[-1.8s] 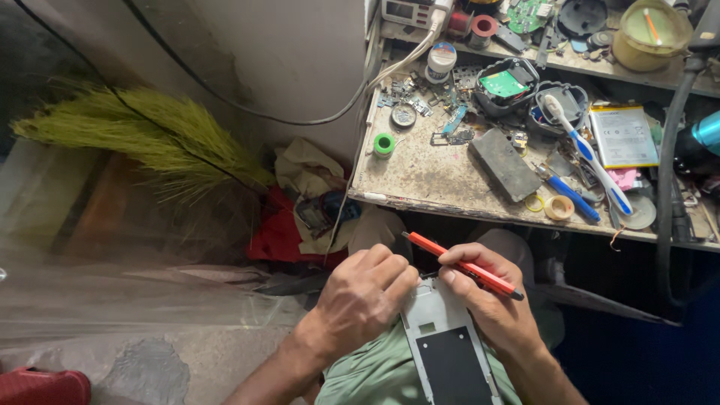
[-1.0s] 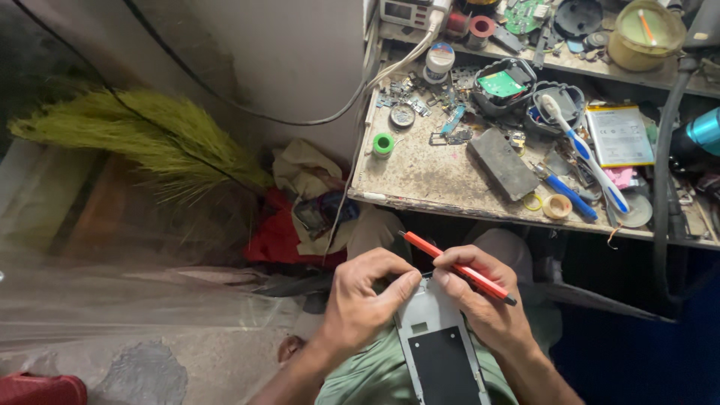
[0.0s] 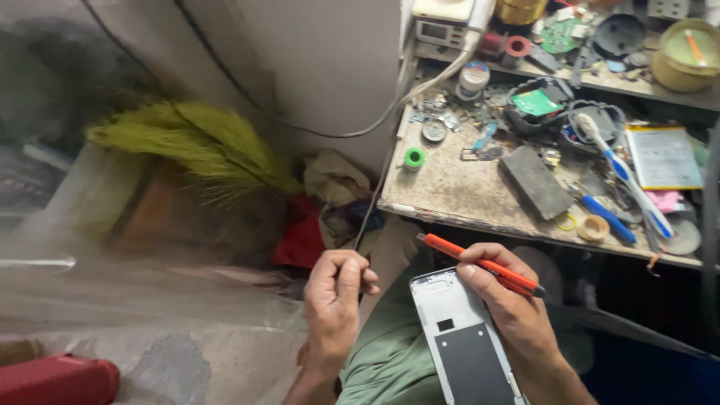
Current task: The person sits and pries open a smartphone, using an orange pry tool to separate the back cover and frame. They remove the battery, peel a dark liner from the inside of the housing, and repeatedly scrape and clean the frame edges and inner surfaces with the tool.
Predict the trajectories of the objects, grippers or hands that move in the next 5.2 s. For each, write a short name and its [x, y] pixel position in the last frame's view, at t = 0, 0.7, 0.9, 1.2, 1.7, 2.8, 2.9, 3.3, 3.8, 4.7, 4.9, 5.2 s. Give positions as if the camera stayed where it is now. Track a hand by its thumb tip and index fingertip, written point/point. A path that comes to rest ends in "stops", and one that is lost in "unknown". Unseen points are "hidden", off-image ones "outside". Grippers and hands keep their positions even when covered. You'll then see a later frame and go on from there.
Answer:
silver and black smartphone frame: [464, 342] [441, 291] [448, 244] [450, 225] [457, 227] [459, 219] [459, 219] [458, 223] [449, 228] stops
orange pry tool: [480, 264] [559, 269] [566, 281] [491, 269] [452, 272] [450, 268] [451, 268] [461, 261] [522, 225] [524, 225] [521, 223] [517, 221]
left hand: [355, 260]/[364, 262] [411, 277]/[399, 260] [417, 255]/[402, 230] [409, 245]/[412, 224] [413, 237]/[420, 233] [422, 241]/[424, 229] [422, 243]/[424, 231] [421, 241]/[423, 227] [414, 242]/[419, 229] [410, 241]/[413, 227] stops
right hand: [466, 269]/[463, 260] [554, 268]/[538, 240] [571, 285]/[548, 243] [482, 267]/[474, 247] [437, 264]/[438, 245] [433, 259]/[429, 242] [433, 259]/[429, 242] [447, 247]/[445, 232] [510, 211]/[511, 195] [510, 210]/[513, 194] [507, 208]/[507, 194] [504, 210]/[508, 193]

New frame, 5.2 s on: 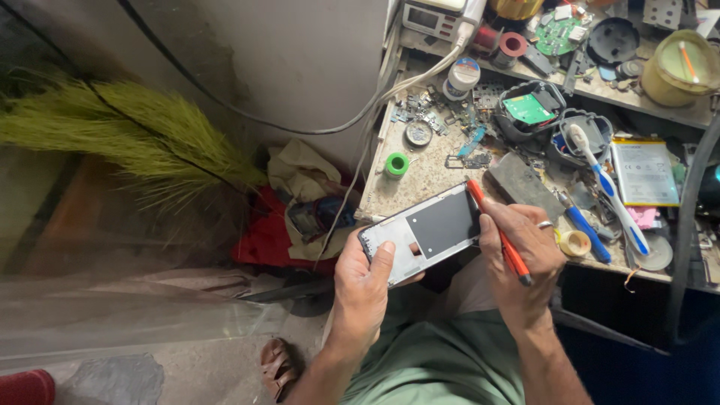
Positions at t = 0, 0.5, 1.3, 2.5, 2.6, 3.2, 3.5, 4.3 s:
orange pry tool: [498, 231] [507, 234] [495, 236] [491, 239] [491, 240] [484, 242] [474, 253] [463, 253]
right hand: [485, 219]/[490, 201] [493, 220]/[499, 202] [485, 222]/[487, 203] [477, 225]/[481, 209] [477, 225]/[481, 208] [462, 231]/[464, 213] [461, 236]/[463, 219] [446, 240]/[447, 223]

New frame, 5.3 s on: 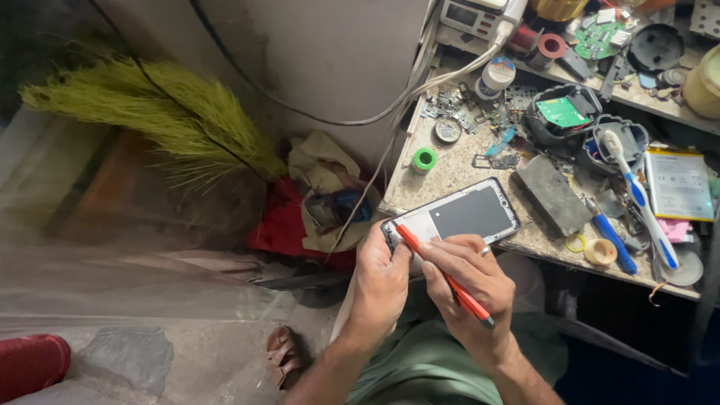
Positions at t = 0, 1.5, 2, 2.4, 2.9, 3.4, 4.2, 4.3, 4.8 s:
orange pry tool: [443, 275] [447, 273] [438, 277] [455, 272] [454, 272] [451, 271] [455, 265] [483, 252] [494, 247]
right hand: [426, 262]/[426, 244] [430, 261]/[429, 245] [420, 263]/[420, 245] [440, 255]/[439, 239] [437, 258]/[436, 242] [438, 252]/[439, 238] [457, 242]/[458, 227] [463, 238]/[464, 224] [478, 234]/[481, 218]

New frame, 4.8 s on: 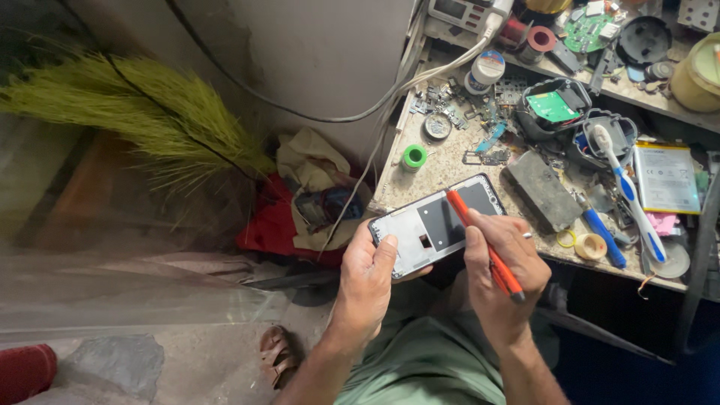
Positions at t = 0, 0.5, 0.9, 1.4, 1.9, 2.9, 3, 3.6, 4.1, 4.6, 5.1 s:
orange pry tool: [486, 244] [485, 246] [476, 251] [497, 240] [490, 242] [526, 233] [525, 232] [507, 235] stops
right hand: [469, 231]/[472, 215] [473, 230]/[474, 213] [469, 232]/[470, 216] [485, 224]/[488, 209] [479, 223]/[482, 210] [516, 226]/[521, 202] [514, 225]/[520, 200] [497, 228]/[501, 203] [501, 226]/[507, 204] [499, 227]/[506, 204] [495, 228]/[498, 205]

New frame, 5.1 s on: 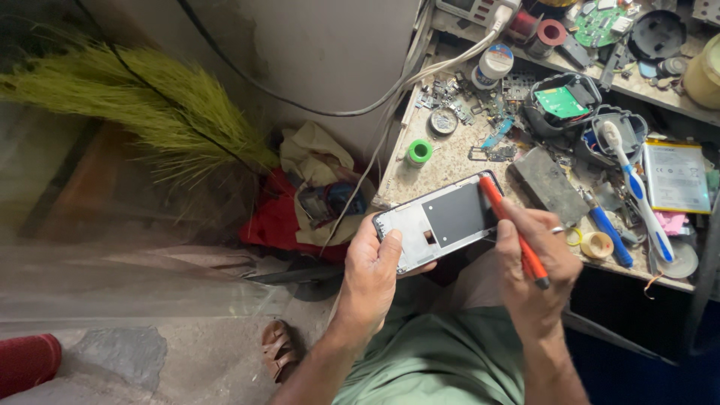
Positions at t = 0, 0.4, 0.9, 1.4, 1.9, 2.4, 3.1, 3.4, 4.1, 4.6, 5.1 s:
orange pry tool: [514, 231] [506, 234] [510, 230] [494, 240] [488, 246] [479, 248] [436, 266] [436, 264] [438, 260] [428, 269] [433, 270]
right hand: [499, 225]/[503, 202] [497, 226]/[499, 203] [492, 226]/[494, 203] [480, 234]/[483, 210] [477, 238]/[480, 214] [465, 239]/[467, 216] [424, 260]/[420, 239] [423, 260]/[418, 239] [424, 253]/[419, 234] [421, 259]/[417, 239] [419, 261]/[415, 242]

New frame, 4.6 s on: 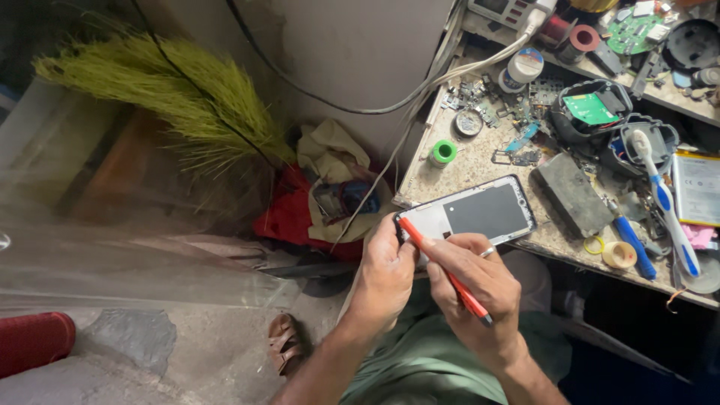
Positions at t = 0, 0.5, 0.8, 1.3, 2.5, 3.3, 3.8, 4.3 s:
orange pry tool: [444, 270] [450, 270] [451, 270] [448, 268] [457, 265] [462, 263] [448, 268] [436, 268]

